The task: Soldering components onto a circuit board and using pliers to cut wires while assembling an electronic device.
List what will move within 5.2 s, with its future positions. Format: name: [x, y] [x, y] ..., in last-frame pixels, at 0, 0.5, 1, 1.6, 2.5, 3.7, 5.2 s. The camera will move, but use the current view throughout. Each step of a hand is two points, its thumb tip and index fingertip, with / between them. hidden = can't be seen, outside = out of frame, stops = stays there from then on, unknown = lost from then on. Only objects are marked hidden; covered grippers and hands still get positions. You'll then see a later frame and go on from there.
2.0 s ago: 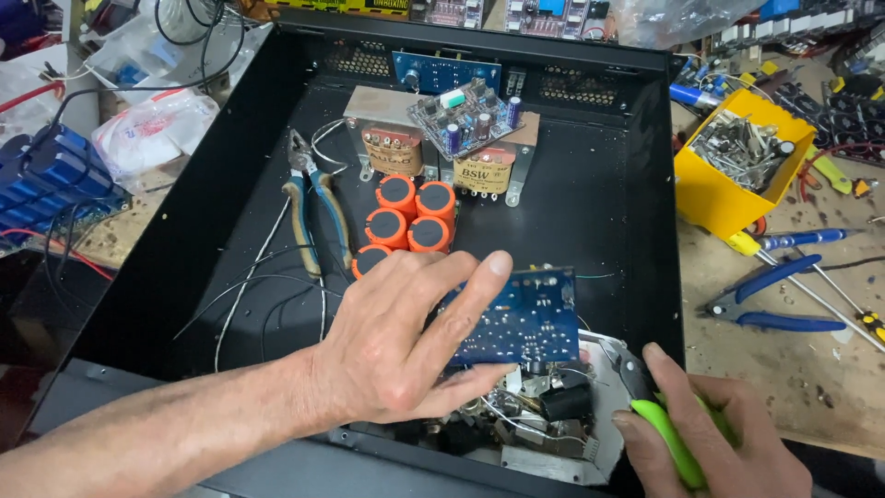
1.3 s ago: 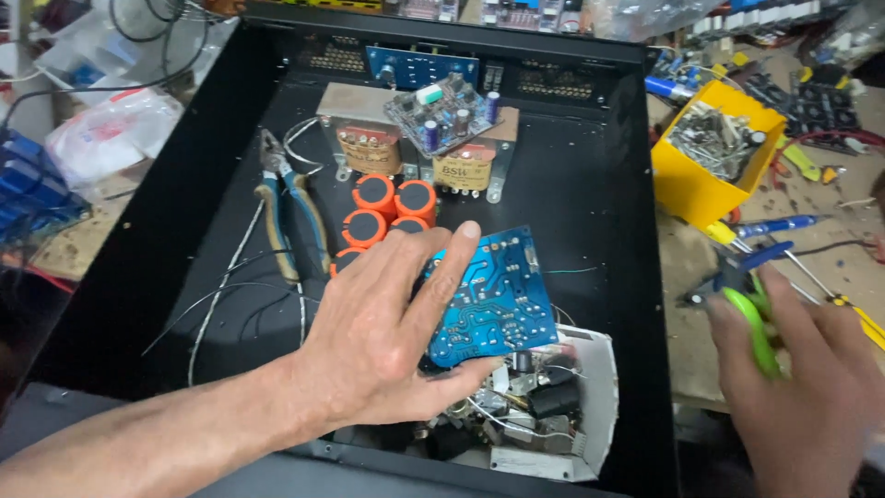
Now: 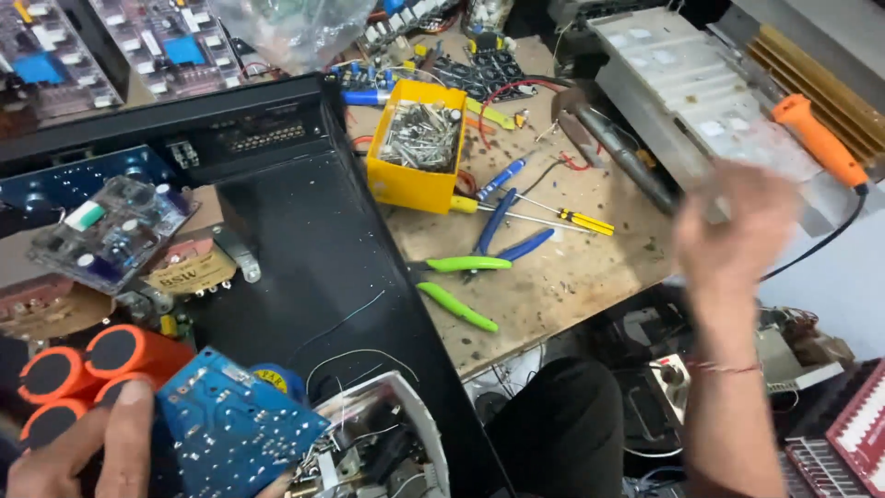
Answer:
blue circuit board: [232, 429] [201, 443] [203, 444] [203, 453] [204, 453] [206, 450] [210, 449]
orange-handled soldering iron: [794, 115] [662, 239] [545, 350] [533, 367] [536, 366] [532, 367] [529, 371]
left hand: [160, 387]/[160, 388] [268, 478]/[118, 404] [266, 495]/[134, 394] [267, 495]/[129, 407] [270, 493]/[131, 405] [269, 494]/[136, 402] [276, 494]/[142, 400]

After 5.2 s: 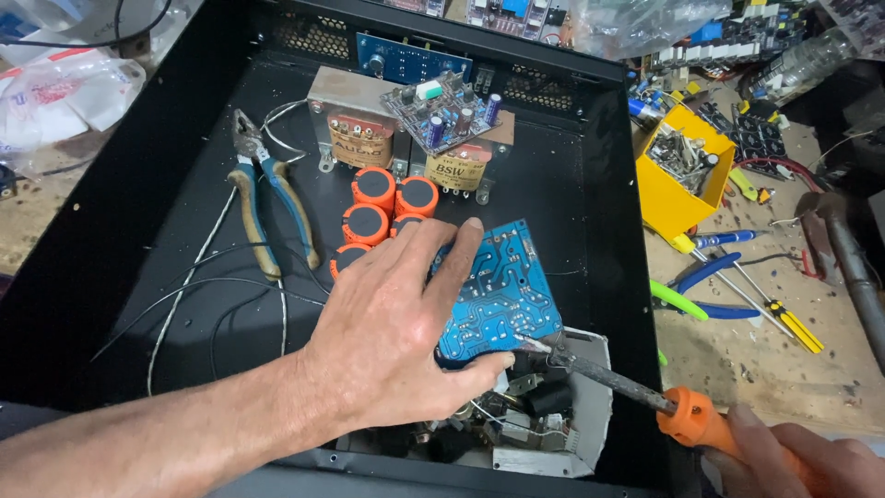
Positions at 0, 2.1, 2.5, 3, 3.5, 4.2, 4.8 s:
blue circuit board: [491, 293] [549, 371] stops
orange-handled soldering iron: [687, 415] hidden [668, 456] stops
left hand: [506, 357]/[478, 229] [532, 381]/[522, 333] [525, 379]/[521, 344] [519, 377]/[520, 347] [520, 366]/[531, 349] [522, 362]/[533, 345] [527, 370]/[533, 344]

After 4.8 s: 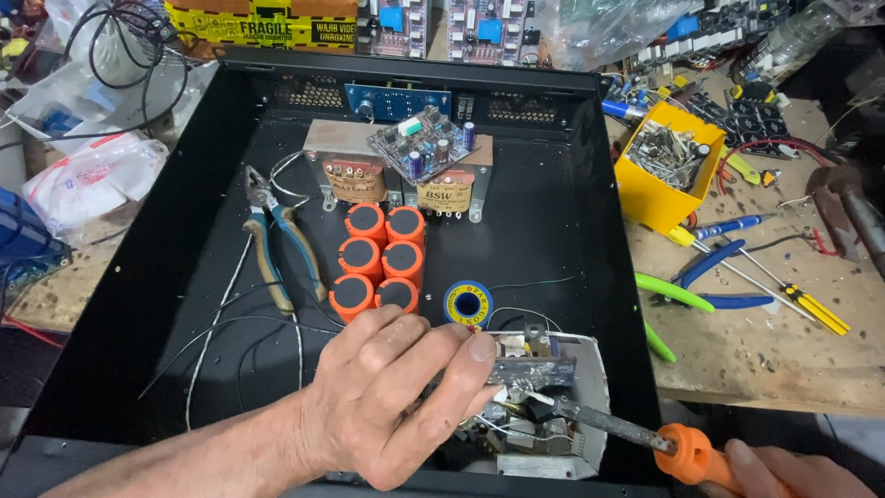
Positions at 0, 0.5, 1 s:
blue circuit board: [512, 369] [510, 366] [508, 352]
left hand: [494, 375]/[489, 350] [494, 376]/[486, 345] [494, 370]/[486, 322]
right hand: [719, 448]/outside outside/[726, 444] [698, 447]/[700, 489]

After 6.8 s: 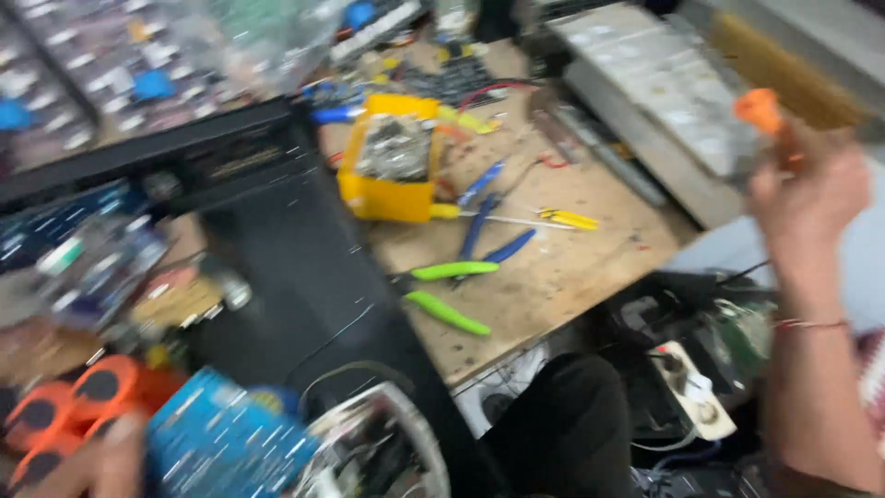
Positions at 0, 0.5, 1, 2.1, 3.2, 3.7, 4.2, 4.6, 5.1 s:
blue circuit board: [225, 440] [209, 473] [192, 478] outside [141, 492] outside outside outside outside
green-handled wire cutters: [442, 288] [442, 288] [442, 288] [442, 288] [446, 279] [392, 391] outside outside outside
left hand: [163, 411]/[166, 445] outside/[121, 438] outside/[96, 448] outside/[92, 445] outside/[101, 434] outside/[103, 446] outside/[71, 481] outside/[96, 458] outside/[101, 461]

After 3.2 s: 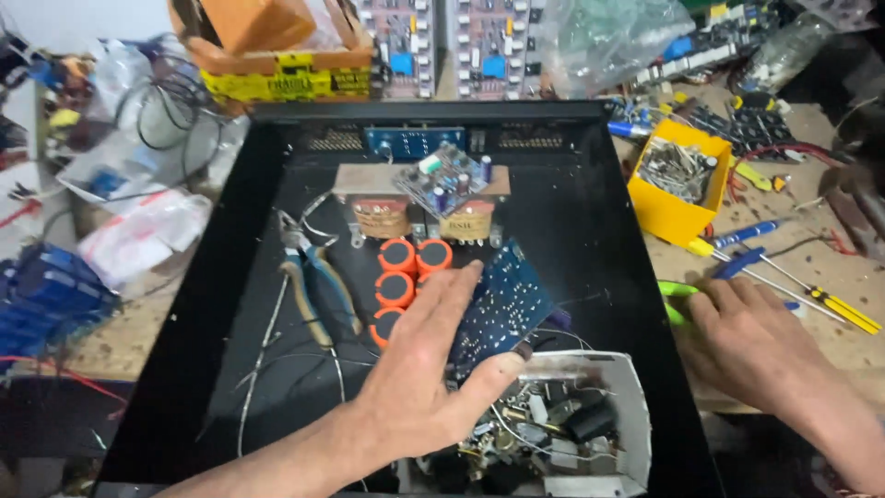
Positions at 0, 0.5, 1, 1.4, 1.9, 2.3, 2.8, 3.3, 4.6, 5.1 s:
blue circuit board: [501, 307] [480, 289] [482, 311] [488, 312] [486, 313] [484, 315] [489, 313] [513, 331] [527, 331] [530, 327]
green-handled wire cutters: [673, 297] [661, 344] [578, 376] [573, 377] [571, 378] [572, 377] [587, 376] [788, 336] [665, 295] [665, 294]
left hand: [512, 359]/[474, 264] [472, 334]/[482, 270] [471, 348]/[502, 272] [480, 357]/[490, 272] [482, 352]/[491, 275] [479, 351]/[491, 278] [488, 358]/[477, 274] [538, 386]/[481, 279] [540, 378]/[503, 291] [539, 376]/[504, 289]
right hand: [680, 334]/[693, 303] [671, 385]/[675, 351] [594, 374]/[594, 429] [590, 369]/[610, 438] [585, 369]/[613, 432] [583, 372]/[588, 433] [591, 389]/[577, 406] [815, 351]/[772, 377] [667, 326]/[663, 285] [666, 330]/[664, 287]

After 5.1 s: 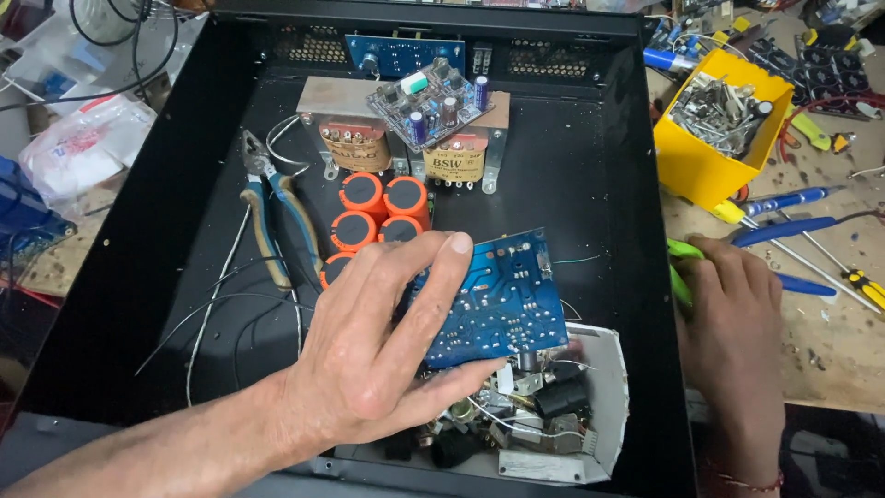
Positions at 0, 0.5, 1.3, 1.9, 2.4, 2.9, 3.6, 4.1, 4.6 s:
blue circuit board: [494, 300] [490, 302] [473, 294] [472, 294] [473, 295] [477, 293] [480, 301] [486, 307] [493, 331]
left hand: [499, 358]/[462, 250] [506, 376]/[449, 243] [499, 351]/[447, 244] [499, 353]/[446, 240] [503, 356]/[446, 238] [499, 359]/[449, 233] [493, 364]/[456, 239] [494, 369]/[454, 236] [485, 405]/[490, 261]

